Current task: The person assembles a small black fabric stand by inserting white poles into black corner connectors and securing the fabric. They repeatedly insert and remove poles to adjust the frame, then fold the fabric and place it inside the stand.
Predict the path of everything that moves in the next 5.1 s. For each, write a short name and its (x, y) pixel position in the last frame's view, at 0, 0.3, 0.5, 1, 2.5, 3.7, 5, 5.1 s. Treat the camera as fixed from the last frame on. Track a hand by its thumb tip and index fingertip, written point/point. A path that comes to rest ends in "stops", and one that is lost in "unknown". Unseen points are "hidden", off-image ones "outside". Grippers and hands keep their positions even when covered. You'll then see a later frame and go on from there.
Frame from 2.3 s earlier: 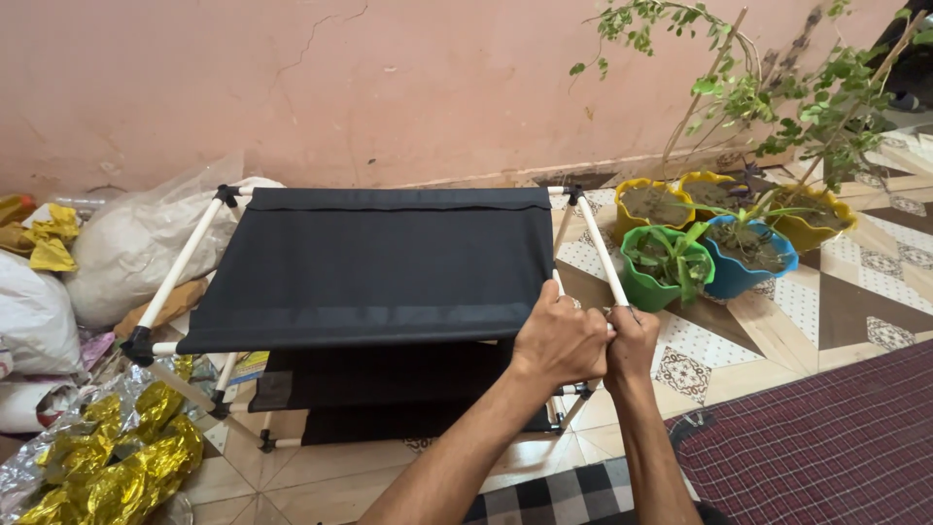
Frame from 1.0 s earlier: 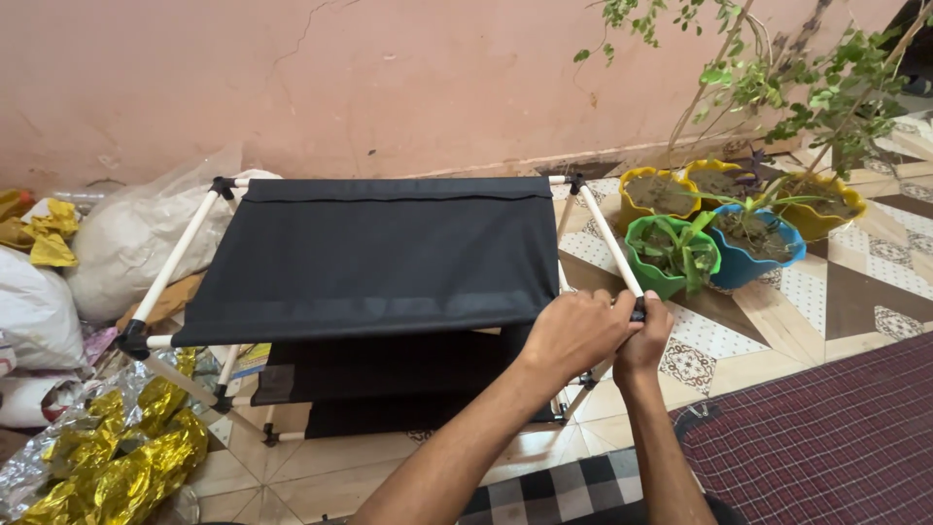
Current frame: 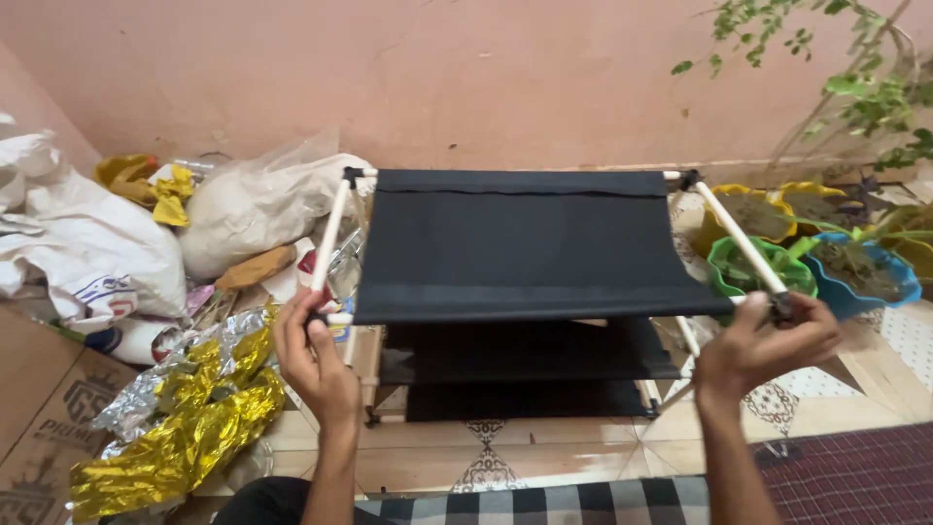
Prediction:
white pole rack with black fabric shelves: (522, 309) (569, 305) (574, 304) (576, 307) (576, 306) (578, 307) (573, 307) (570, 302)
black fabric panel with long poles: (525, 245) (574, 243) (577, 244) (581, 244) (576, 238) (567, 268) (558, 279) (554, 274)
left hand: (316, 321)/(318, 296) (386, 335)/(382, 322) (397, 341)/(392, 329) (409, 342)/(398, 335) (407, 345)/(407, 331) (411, 346)/(395, 330) (385, 231)/(377, 216) (390, 231)/(377, 212)
right hand: (758, 299)/(784, 295) (443, 338)/(448, 317) (393, 337)/(407, 324) (411, 343)/(432, 346) (414, 344)/(433, 343) (417, 355)/(423, 326) (431, 382)/(435, 389) (445, 375)/(445, 390)

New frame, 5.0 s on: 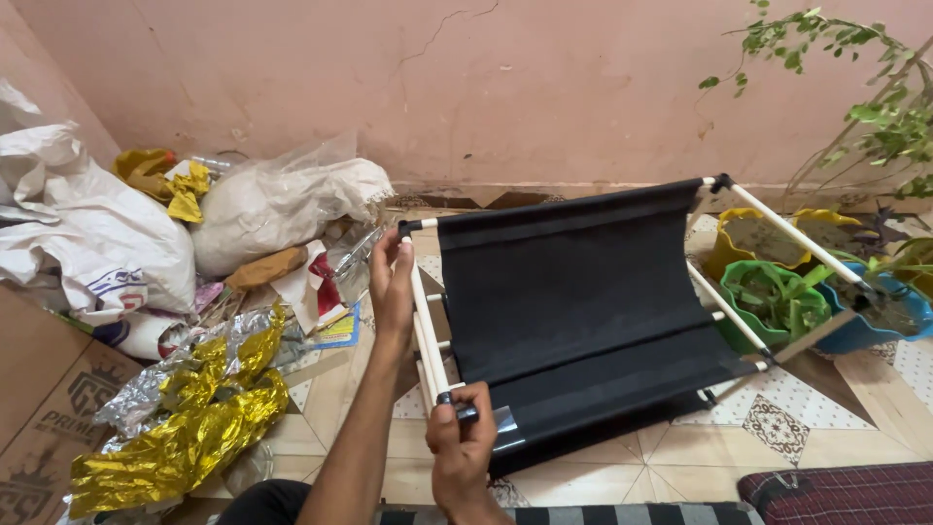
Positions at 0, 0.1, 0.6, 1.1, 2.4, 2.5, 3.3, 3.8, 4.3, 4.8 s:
white pole rack with black fabric shelves: (590, 332) (586, 328) (533, 313) (547, 319) (548, 308) (551, 306) (561, 305) (531, 331) stops
black fabric panel with long poles: (576, 303) (572, 298) (535, 270) (514, 275) (538, 270) (540, 270) (542, 276) (518, 314) (506, 322) (509, 326)
left hand: (403, 247)/(395, 230) (408, 246)/(395, 226) (404, 293)/(381, 263) (441, 352)/(431, 344) (648, 406)/(661, 381) (663, 415)/(676, 389) (681, 414)/(691, 398) (764, 418)/(746, 401) (751, 398)/(744, 383) (771, 399)/(736, 383)
right hand: (445, 403)/(448, 410) (458, 397)/(457, 411) (571, 396)/(553, 409) (709, 387)/(670, 388) (668, 426)/(626, 418) (680, 427)/(635, 415) (710, 435)/(662, 424) (798, 429)/(744, 424) (796, 406)/(741, 401) (793, 403)/(738, 404)

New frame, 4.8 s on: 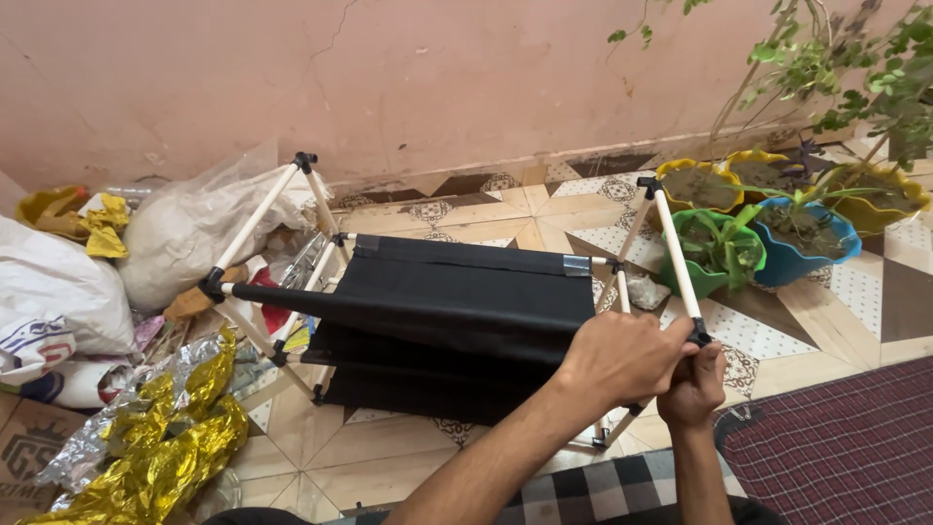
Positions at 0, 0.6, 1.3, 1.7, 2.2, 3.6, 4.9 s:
white pole rack with black fabric shelves: (459, 318) (462, 318) (493, 307) (515, 309) (507, 308) (507, 314) (517, 315)
black fabric panel with long poles: (434, 321) (432, 322) (506, 317) (553, 331) (541, 327) (498, 367) (546, 384)
left hand: (693, 350)/(661, 339) (543, 340)/(533, 302) (288, 350)/(268, 324) (331, 359)/(336, 347) (344, 364)/(341, 357) (345, 372)/(336, 353) (461, 383)/(455, 372)
right hand: (723, 347)/(676, 356) (724, 341)/(685, 364) (741, 296)/(739, 295) (452, 340)/(463, 314) (338, 350)/(363, 352) (290, 413)/(319, 404) (477, 509)/(520, 473)

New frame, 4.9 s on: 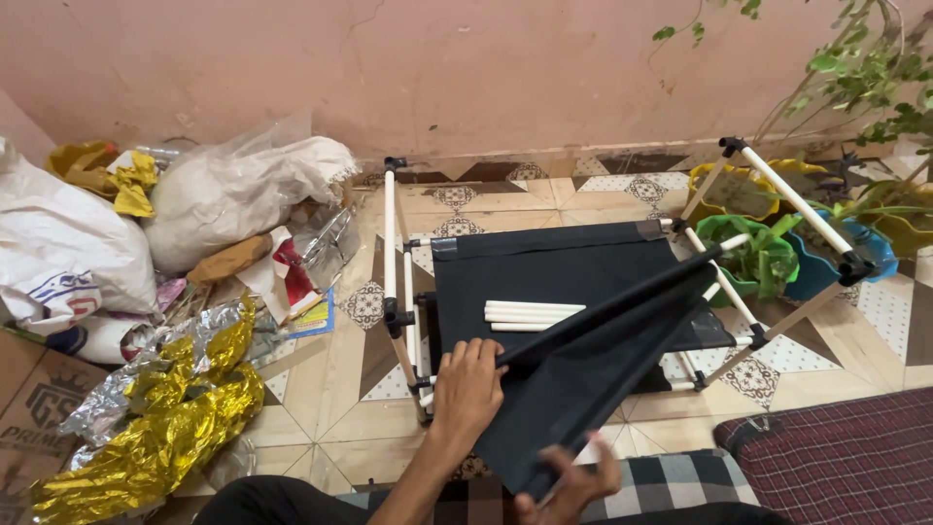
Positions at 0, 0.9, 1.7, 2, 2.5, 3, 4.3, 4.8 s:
black fabric panel with long poles: (590, 372) (594, 355) (675, 133) (674, 151) (681, 136) (620, 141) (679, 357) (630, 379)
bundle of short white poles: (531, 315) (531, 315) (531, 315) (531, 315) (531, 315) (531, 315) (531, 315) (554, 316)
left hand: (501, 364)/(495, 352) (507, 379)/(494, 371) (516, 278)/(511, 266) (512, 298)/(507, 290) (520, 277)/(517, 277) (503, 269)/(505, 276) (546, 435)/(561, 361) (534, 338)/(530, 295)
right hand: (519, 485)/(559, 455) (584, 407)/(588, 384) (600, 287)/(604, 277) (587, 294)/(593, 282) (602, 257)/(593, 274) (585, 258)/(576, 286) (618, 368)/(609, 361) (577, 405)/(573, 406)

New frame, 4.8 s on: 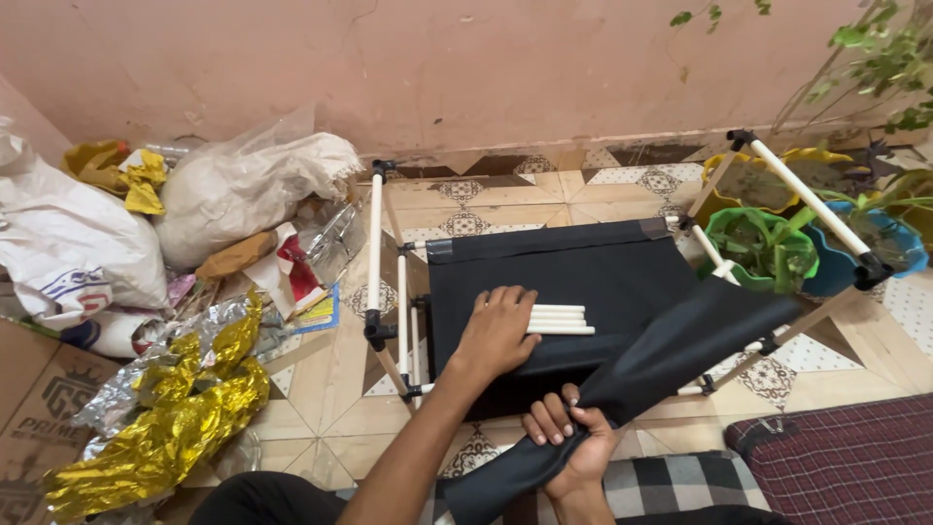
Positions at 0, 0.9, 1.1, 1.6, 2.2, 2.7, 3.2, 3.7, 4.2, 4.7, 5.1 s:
white pole rack with black fabric shelves: (566, 296) (566, 296) (566, 296) (566, 296) (566, 296) (566, 296) (566, 296) (566, 296) (566, 296) (573, 319) (575, 309)
black fabric panel with long poles: (634, 382) (644, 415) (580, 426) (541, 415) hidden hidden hidden hidden hidden hidden hidden
bundle of short white poles: (551, 319) (560, 409) (536, 426) (544, 400) hidden hidden hidden hidden (513, 390) stops
left hand: (535, 338)/(532, 293) (561, 471)/(533, 405) (536, 482)/(515, 428) (529, 441)/(527, 400) (532, 344)/(519, 315) (518, 349)/(508, 323) (524, 351)/(518, 331) (530, 387)/(529, 372) (371, 332)/(368, 313) (442, 400)/(417, 391) (459, 367)/(461, 364)
right hand: (579, 408)/(575, 409) (573, 424)/(553, 403) (550, 432)/(524, 418) (584, 382)/(564, 383) (600, 403)/(587, 404) (594, 407)/(580, 408) (590, 408)/(576, 408) (634, 381)/(631, 384) (597, 376)/(583, 377) (456, 405)/(443, 373) (473, 407)/(448, 405)

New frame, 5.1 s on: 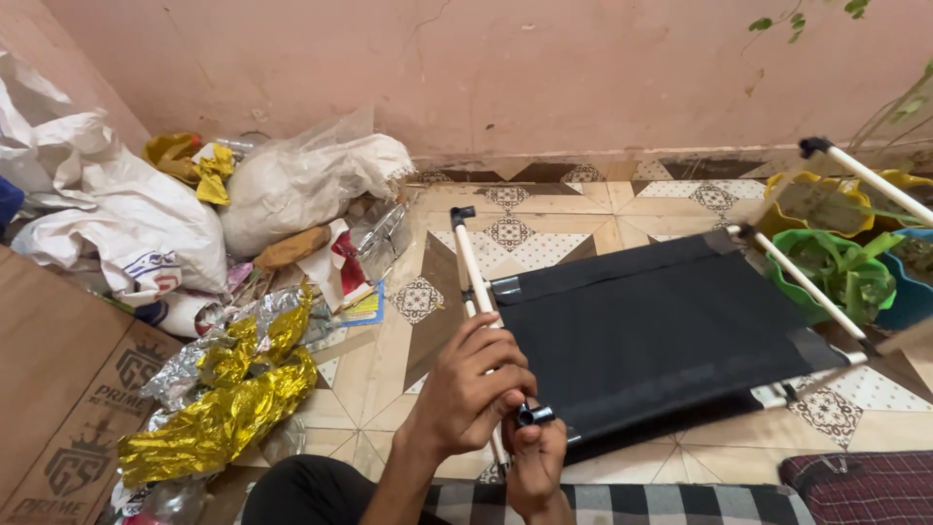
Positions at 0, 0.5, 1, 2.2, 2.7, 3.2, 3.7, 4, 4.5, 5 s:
white pole rack with black fabric shelves: (649, 338) (597, 303) (557, 300) (559, 300) (562, 302) (578, 302) (608, 296) stops
left hand: (531, 393)/(528, 389) (606, 427)/(597, 405) (658, 447)/(645, 418) (654, 431)/(642, 413) (651, 425)/(646, 412) (566, 402)/(550, 359) (538, 380)/(539, 341) (546, 380)/(543, 339) (538, 374)/(535, 338) (538, 375)/(534, 338)
right hand: (535, 432)/(504, 426) (639, 448)/(586, 441) (672, 454)/(642, 425) (674, 449)/(647, 428) (689, 442)/(650, 417) (726, 439)/(690, 411) (620, 409)/(644, 371) (557, 386)/(568, 364) (550, 380)/(555, 353) (548, 378)/(579, 382)

